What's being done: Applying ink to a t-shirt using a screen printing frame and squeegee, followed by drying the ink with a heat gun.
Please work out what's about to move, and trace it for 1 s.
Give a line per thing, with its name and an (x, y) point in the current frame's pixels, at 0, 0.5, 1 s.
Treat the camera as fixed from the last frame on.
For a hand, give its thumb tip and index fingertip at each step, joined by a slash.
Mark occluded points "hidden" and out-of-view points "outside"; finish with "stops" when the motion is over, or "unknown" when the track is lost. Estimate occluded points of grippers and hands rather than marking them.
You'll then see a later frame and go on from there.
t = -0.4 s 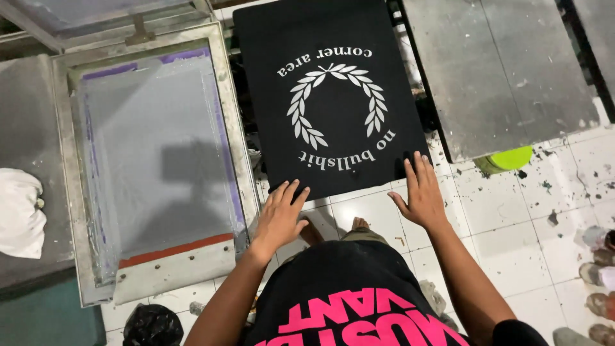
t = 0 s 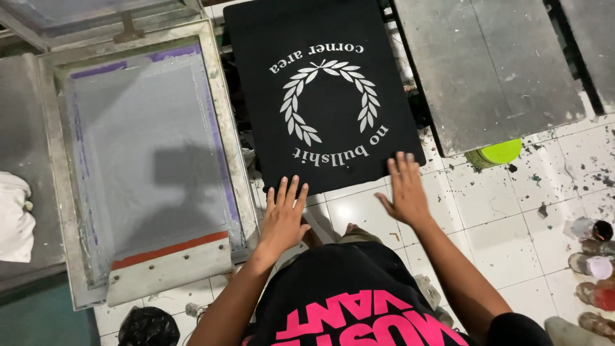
left hand: (308, 227)/(307, 187) (324, 223)/(317, 185) (327, 215)/(307, 181)
right hand: (374, 193)/(389, 161) (365, 199)/(374, 165) (390, 189)/(406, 149)

